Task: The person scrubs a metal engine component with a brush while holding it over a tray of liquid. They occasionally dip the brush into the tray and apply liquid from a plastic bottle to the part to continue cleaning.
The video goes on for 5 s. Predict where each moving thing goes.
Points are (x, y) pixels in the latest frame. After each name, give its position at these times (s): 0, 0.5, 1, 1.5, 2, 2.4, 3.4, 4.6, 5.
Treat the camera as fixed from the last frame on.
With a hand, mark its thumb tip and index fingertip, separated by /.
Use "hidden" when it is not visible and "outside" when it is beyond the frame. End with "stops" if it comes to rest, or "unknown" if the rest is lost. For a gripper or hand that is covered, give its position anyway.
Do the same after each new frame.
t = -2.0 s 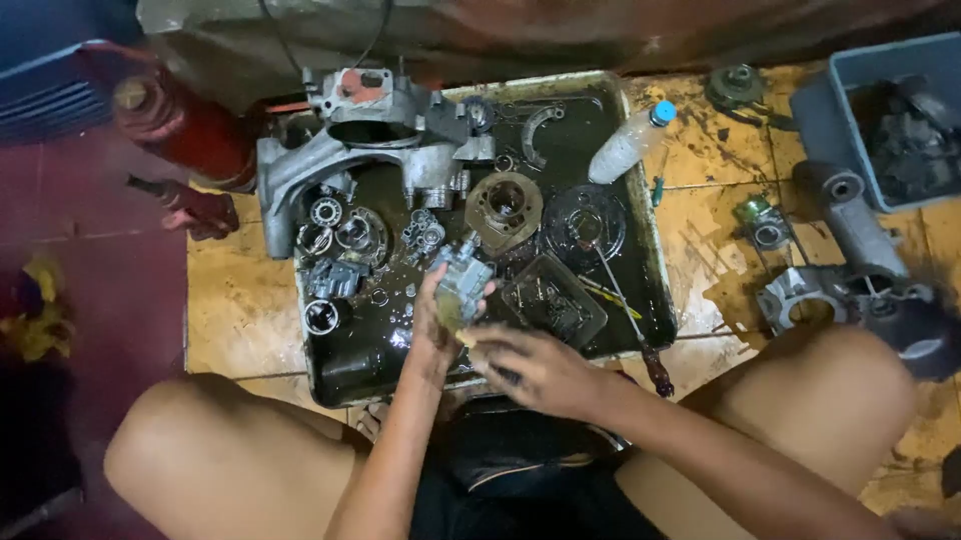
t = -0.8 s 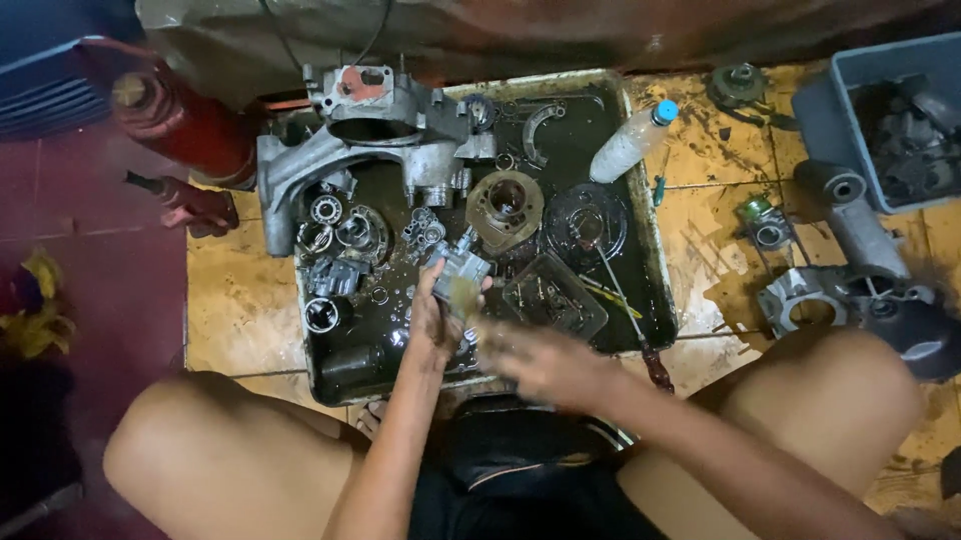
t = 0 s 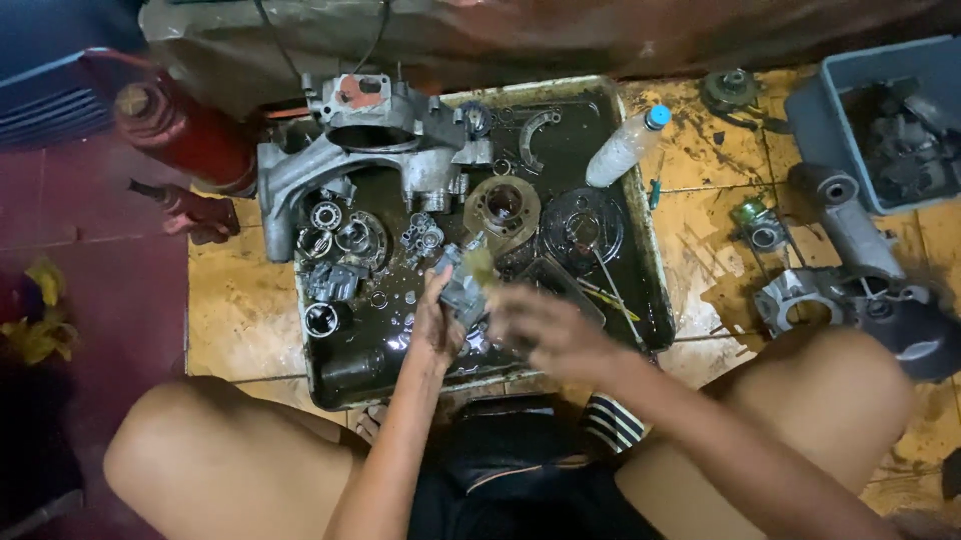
yellow paintbrush with black handle tip: (497, 295) (513, 283) (500, 291) (482, 342) (478, 351) (471, 368) (504, 290) (554, 276) (556, 284)
left hand: (449, 264)/(446, 265) (450, 267)/(444, 273) (442, 262)/(441, 272) (451, 269)/(426, 269) (442, 265)/(437, 264) (450, 277)/(432, 268) (413, 261)/(454, 263) (454, 286)/(442, 267) (439, 286)/(450, 259)
right hand: (504, 331)/(502, 325) (513, 309)/(517, 299) (516, 338)/(504, 325) (488, 368)/(481, 363) (481, 374)/(475, 369) (477, 396)/(469, 387) (510, 322)/(493, 312) (550, 292)/(534, 287) (548, 300)/(533, 296)

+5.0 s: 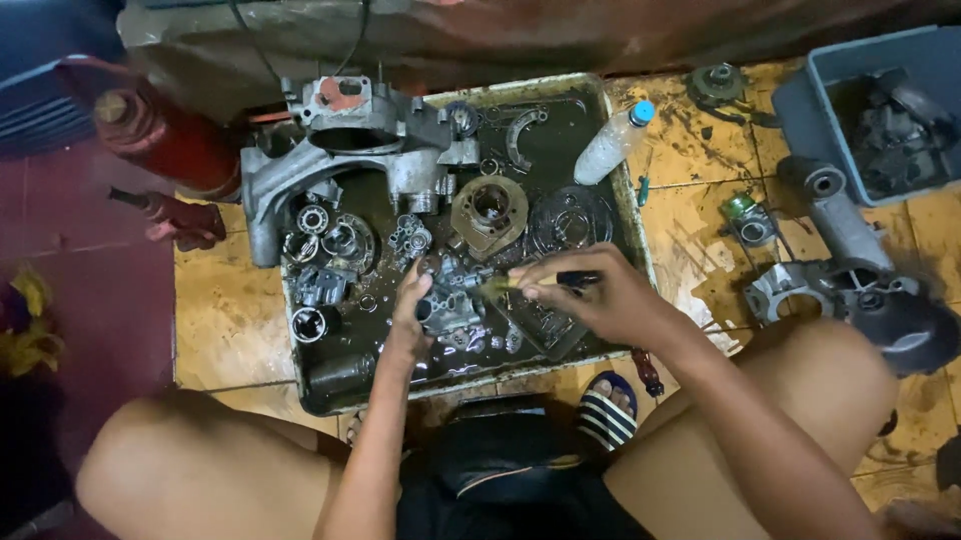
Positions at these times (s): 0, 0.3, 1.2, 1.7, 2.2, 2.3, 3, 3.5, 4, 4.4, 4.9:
small grey metal carburetor body: (453, 303) (448, 305) (455, 313) (454, 308) (448, 311) (446, 311) (427, 299) (411, 281) (406, 280) (401, 272) (399, 274)
yellow paintbrush with black handle tip: (538, 280) (527, 284) (512, 289) (547, 283) (531, 289) (519, 297) (521, 287) (519, 283) (485, 324) (465, 346) (469, 350)
left hand: (424, 285)/(436, 257) (424, 282)/(439, 265) (433, 270)/(451, 282) (426, 269)/(447, 279) (405, 265)/(463, 284) (398, 265)/(465, 284) (397, 270)/(446, 280) (370, 268)/(413, 251) (372, 260)/(408, 248) (360, 254)/(412, 239) (361, 253)/(413, 244)
right hand: (530, 297)/(515, 293) (527, 299)/(512, 294) (515, 302)/(506, 294) (527, 286)/(513, 279) (513, 314)/(503, 313) (513, 311)/(499, 308) (520, 300)/(508, 291) (516, 296)/(503, 289) (492, 347)/(474, 337) (480, 372)/(464, 363) (478, 372)/(458, 364)

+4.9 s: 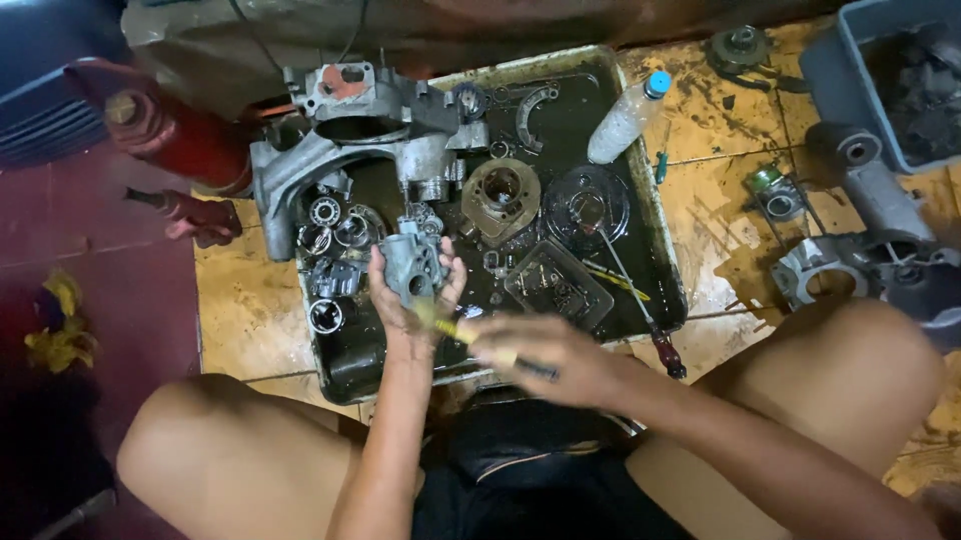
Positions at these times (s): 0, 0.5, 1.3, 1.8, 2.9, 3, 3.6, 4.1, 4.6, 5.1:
small grey metal carburetor body: (411, 266) (439, 266) (428, 266) (425, 271) (418, 266) (419, 264) (436, 267) (439, 263) (457, 268) (461, 263)
yellow paintbrush with black handle tip: (483, 342) (500, 330) (491, 347) (528, 296) (511, 298) (526, 297) (531, 270) (515, 273) (507, 285) (501, 292)
left hand: (372, 246)/(424, 235) (407, 242)/(460, 249) (394, 244)/(450, 243) (399, 244)/(447, 246) (384, 249)/(448, 238) (384, 255)/(447, 240) (404, 242)/(459, 238) (406, 245)/(448, 247) (431, 241)/(453, 247) (436, 247)/(451, 256)
right hand: (494, 364)/(473, 356) (508, 350)/(489, 339) (505, 368)/(491, 364) (535, 314)/(515, 301) (512, 306)/(491, 307) (529, 311)/(509, 306) (531, 288)/(514, 281) (519, 295)/(498, 293) (514, 309)/(497, 301) (510, 309)/(490, 304)

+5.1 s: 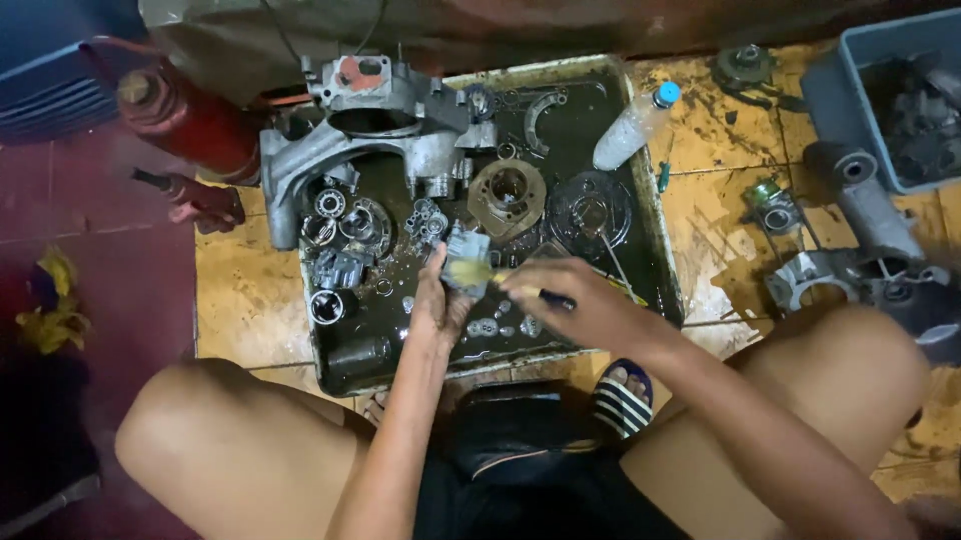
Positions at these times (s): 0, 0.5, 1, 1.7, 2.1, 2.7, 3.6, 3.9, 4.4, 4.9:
small grey metal carburetor body: (466, 260) (458, 264) (454, 260) (485, 232) (457, 244) (460, 234) (454, 220) (453, 219) (449, 223) (440, 221)
yellow paintbrush with black handle tip: (510, 285) (507, 294) (545, 260) (530, 282) (503, 232) (552, 196) (547, 206) (521, 244) (513, 243) (495, 272)
left hand: (443, 242)/(456, 252) (452, 235)/(434, 259) (471, 242)/(439, 254) (533, 258)/(475, 230) (410, 229)/(483, 214) (421, 214)/(446, 208) (413, 203)/(465, 204) (404, 203)/(462, 200) (397, 208)/(451, 190) (388, 211)/(440, 198)
right hand: (518, 302)/(499, 296) (510, 307)/(487, 299) (536, 244)/(531, 264) (502, 226)/(505, 249) (476, 238)/(481, 246) (531, 174)/(525, 188) (546, 224)/(529, 217) (522, 262)/(508, 256) (508, 254)/(499, 250) (483, 280)/(476, 282)

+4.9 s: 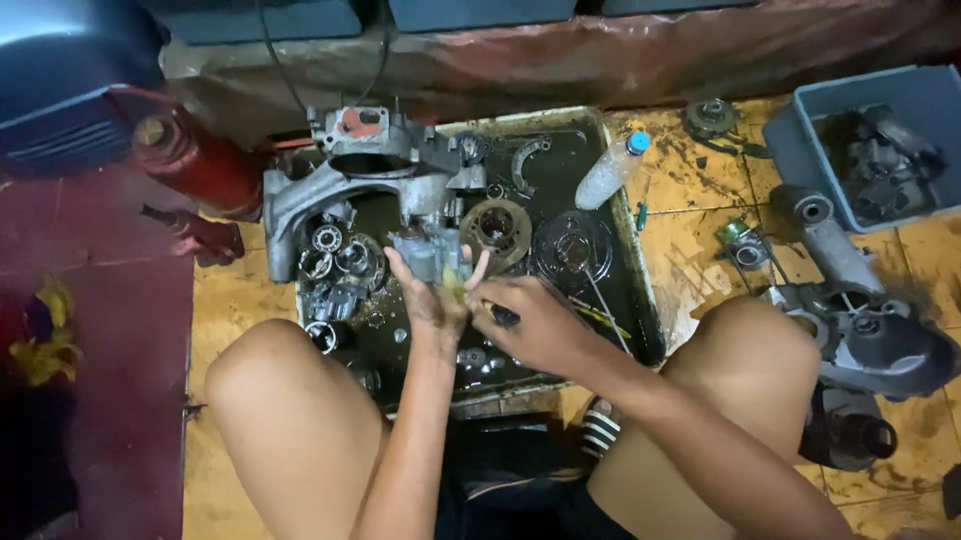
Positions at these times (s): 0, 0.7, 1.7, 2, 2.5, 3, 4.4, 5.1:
small grey metal carburetor body: (431, 255) (431, 252) (440, 259) (448, 262) (479, 267) (472, 277) (483, 297) (488, 296)
yellow paintbrush with black handle tip: (480, 301) (489, 296) (499, 283) (521, 256) (539, 238) (556, 232) (553, 260) (585, 204)
left hand: (382, 245)/(431, 234) (390, 241)/(437, 236) (402, 236)/(438, 233) (416, 239)/(449, 231) (452, 241)/(475, 239) (447, 241)/(481, 247) (468, 269)/(503, 262) (485, 251)/(491, 257)
right hand: (469, 309)/(463, 311) (484, 310)/(473, 306) (497, 298)/(488, 292) (520, 260)/(520, 261) (533, 247)/(529, 246) (551, 249)/(548, 242) (550, 247)/(541, 250) (591, 197)/(577, 192)

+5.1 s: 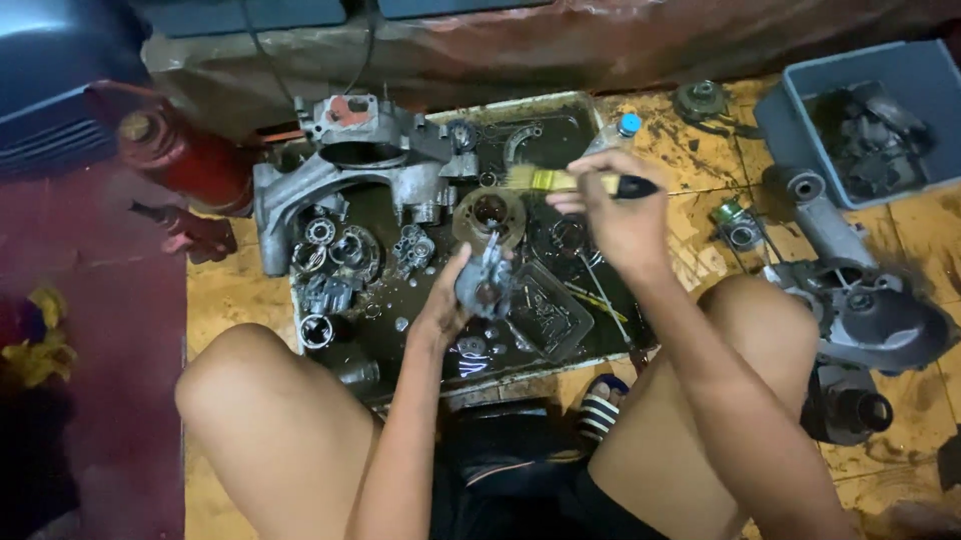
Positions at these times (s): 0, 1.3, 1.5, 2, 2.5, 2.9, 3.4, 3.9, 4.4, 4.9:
small grey metal carburetor body: (485, 280) (450, 255) (449, 252) (450, 254) (450, 252) (440, 258) (433, 247) (422, 249) stops
yellow paintbrush with black handle tip: (580, 181) (494, 268) (463, 288) (458, 305) (448, 313) (499, 272) (483, 290) (473, 296) (483, 281) (525, 282)
left hand: (481, 235)/(487, 243) (401, 243)/(436, 236) (389, 240)/(433, 230) (378, 249)/(433, 229) (435, 305)/(425, 238) (404, 226)/(422, 225) (384, 250)/(425, 220) (373, 243)/(424, 233) (374, 243)/(426, 225) (392, 242)/(430, 222)
right hand: (585, 174)/(571, 170) (480, 274)/(477, 275) (459, 302)/(456, 299) (450, 322)/(444, 306) (432, 331)/(432, 316) (500, 293)/(490, 281) (482, 299)/(466, 299) (459, 303)/(454, 307) (478, 287)/(463, 288) (527, 302)/(511, 289)

